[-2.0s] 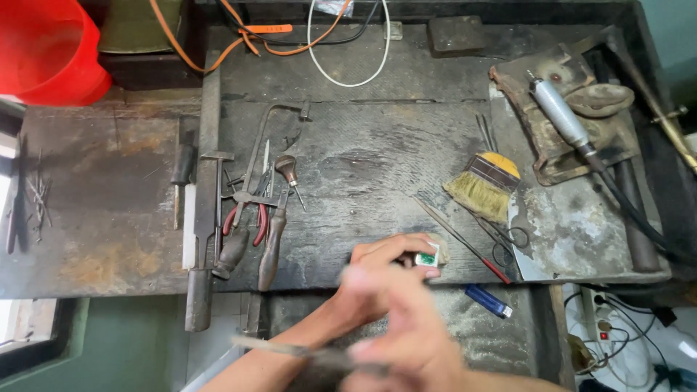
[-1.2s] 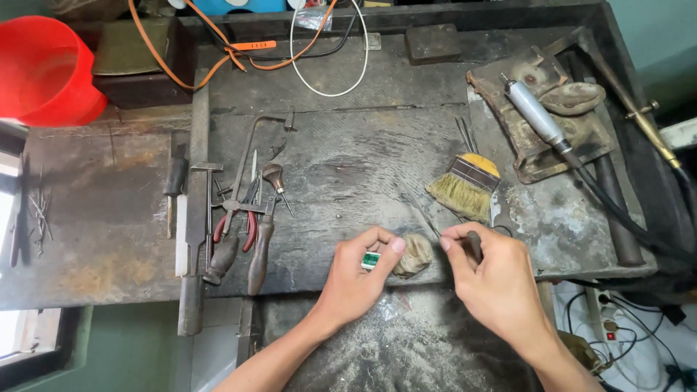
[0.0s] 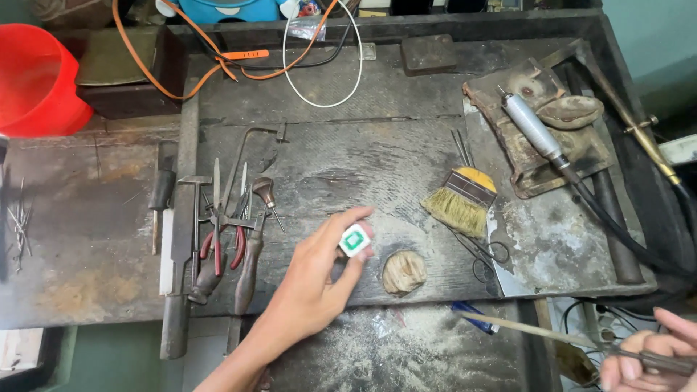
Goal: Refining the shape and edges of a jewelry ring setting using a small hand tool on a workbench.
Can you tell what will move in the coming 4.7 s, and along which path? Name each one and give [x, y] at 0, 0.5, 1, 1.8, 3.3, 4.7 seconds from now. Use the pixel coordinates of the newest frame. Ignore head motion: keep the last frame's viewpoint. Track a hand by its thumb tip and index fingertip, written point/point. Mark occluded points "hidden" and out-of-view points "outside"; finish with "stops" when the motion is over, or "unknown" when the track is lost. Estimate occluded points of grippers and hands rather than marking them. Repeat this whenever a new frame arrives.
silver ring with green stone: [354, 241] [421, 247] stops
long file with dark handle: [577, 341] [462, 311] [454, 296] [451, 309] [451, 303] [446, 253]
left hand: [364, 254]/[371, 215] [443, 272]/[430, 236] [434, 267]/[433, 238] [430, 257]/[431, 248] stops
right hand: [662, 315]/[653, 366] [484, 365]/[485, 330] [461, 335]/[463, 311] [460, 348]/[460, 320] [463, 334]/[460, 315] [455, 290]/[457, 272]

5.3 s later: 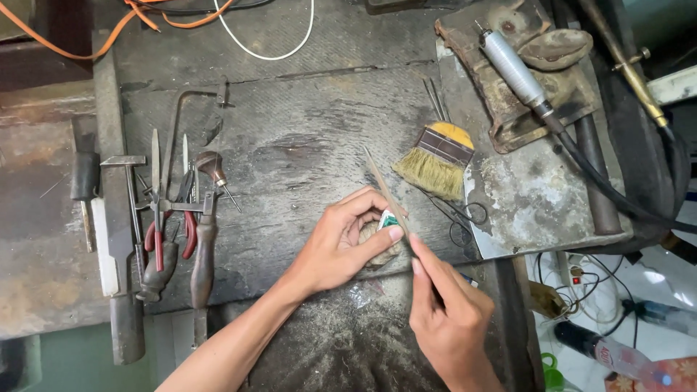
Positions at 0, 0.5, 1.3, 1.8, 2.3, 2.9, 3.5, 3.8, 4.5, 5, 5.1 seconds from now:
silver ring with green stone: [390, 221] [391, 223] [389, 222] [391, 223] [390, 221] [389, 220] [390, 223] [390, 222] [389, 221] [401, 225] [406, 232]
long file with dark handle: [403, 223] [434, 289] [432, 287] [418, 230] [404, 225] [425, 271] [426, 269] [415, 248] [422, 263] [449, 238] [454, 261]
left hand: [400, 233]/[399, 225] [400, 233]/[403, 220] [399, 233]/[400, 222] [400, 233]/[401, 220] [400, 232]/[398, 224] [400, 232]/[398, 225] [400, 235]/[399, 224] [400, 232]/[400, 224] [400, 233]/[398, 225] [408, 236]/[418, 218] [413, 242]/[427, 221]
right hand: [419, 265]/[417, 243] [448, 321]/[446, 301] [444, 318]/[441, 299] [429, 272]/[430, 249] [417, 263]/[416, 242] [436, 307]/[437, 286] [438, 307]/[437, 286] [425, 280]/[425, 260] [431, 295]/[430, 277] [458, 277]/[468, 250] [464, 295]/[468, 271]

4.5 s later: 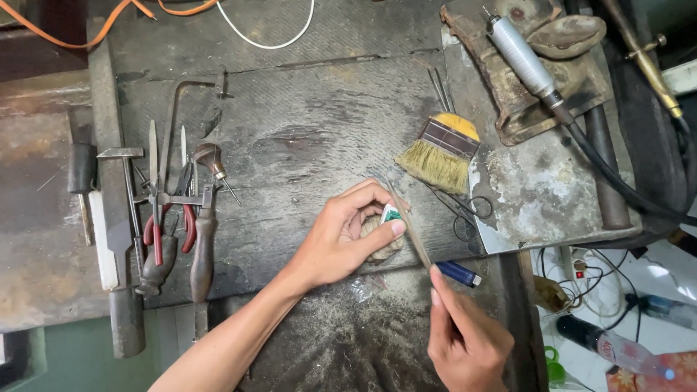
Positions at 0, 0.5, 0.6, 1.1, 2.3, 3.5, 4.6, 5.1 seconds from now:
silver ring with green stone: [391, 215] [403, 219] [408, 226] [412, 242] [363, 214] [356, 219] stops
long file with dark handle: [425, 257] [452, 232] [457, 255] [447, 263] [392, 267] [381, 256] [387, 279] [389, 278]
left hand: [401, 227]/[400, 218] [411, 230]/[420, 212] [416, 236]/[429, 215] [433, 261]/[424, 240] [368, 227]/[370, 202] [363, 232]/[349, 220] [363, 231]/[350, 213] [364, 230]/[350, 214]
right hand: [434, 290]/[432, 271] [461, 272]/[472, 244] [467, 290]/[471, 265] [468, 295]/[465, 274] [399, 313]/[402, 281] [388, 295]/[388, 270] [395, 317]/[397, 290] [396, 315]/[396, 288]

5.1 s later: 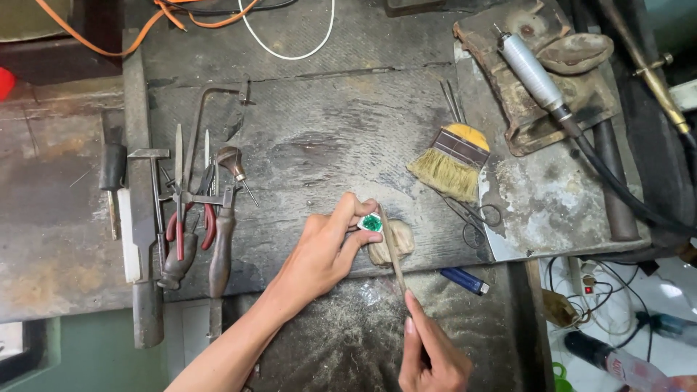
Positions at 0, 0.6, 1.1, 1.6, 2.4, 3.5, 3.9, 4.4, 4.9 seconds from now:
silver ring with green stone: [370, 222] [370, 222] [371, 223] [370, 222] [371, 224] [387, 219] [414, 220] stops
long file with dark handle: [401, 282] [390, 241] [396, 266] [400, 283] [399, 284] [444, 266] [444, 272] [445, 272] [439, 273]
left hand: [378, 234]/[365, 218] [376, 236]/[362, 218] [377, 235]/[362, 219] [378, 235]/[366, 216] [378, 235]/[364, 220] [386, 230]/[393, 206] [411, 237]/[418, 206] [418, 232]/[422, 209] [420, 228]/[416, 217]
right hand: [407, 318]/[408, 292] [399, 289]/[399, 259] [404, 308]/[405, 279] [405, 321]/[408, 294] [405, 319]/[407, 292] [452, 306]/[459, 281] [456, 308]/[459, 284] [456, 307]/[456, 287] [450, 305]/[450, 286]

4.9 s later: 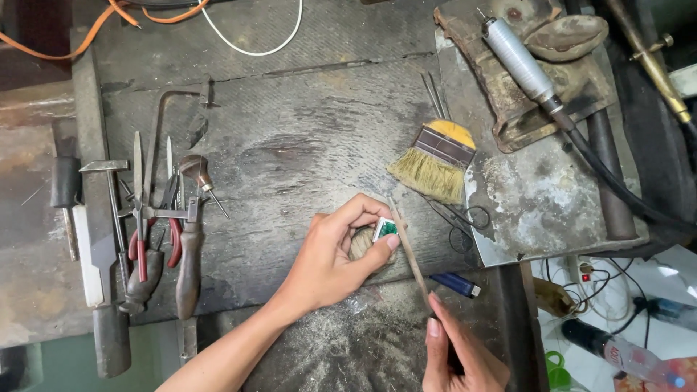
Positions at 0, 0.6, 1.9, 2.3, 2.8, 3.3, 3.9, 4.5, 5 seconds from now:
long file with dark handle: [421, 283] [417, 279] [423, 287] [419, 279] [418, 246] [400, 230] [397, 224] [400, 231] [422, 291]
right hand: [433, 319]/[434, 297] [427, 316]/[429, 297] [431, 320]/[432, 299] [428, 313]/[430, 292] [429, 287]/[429, 265] [415, 276]/[412, 252] [414, 268]/[412, 244] [413, 274]/[413, 250] [432, 323]/[432, 301]

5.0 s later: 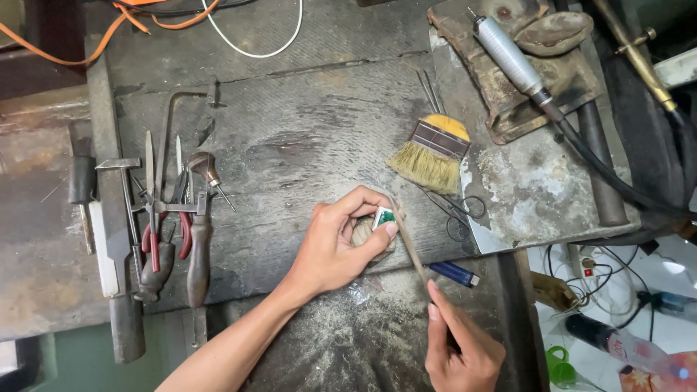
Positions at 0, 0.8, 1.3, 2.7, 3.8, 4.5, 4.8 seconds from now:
silver ring with green stone: [384, 218] [387, 218] [357, 215] [352, 229] stops
long file with dark handle: [421, 274] [438, 257] [406, 273] [380, 266] [379, 266] [373, 247] [387, 286]
left hand: [395, 225]/[393, 214] [392, 226]/[402, 210] [355, 219]/[360, 184] [365, 240]/[353, 225] stops
right hand: [431, 304]/[430, 283] [449, 294]/[452, 269] [415, 319]/[422, 285] [391, 298]/[391, 274] [388, 309]/[387, 282] [382, 290]/[380, 263] [393, 324]/[392, 297]

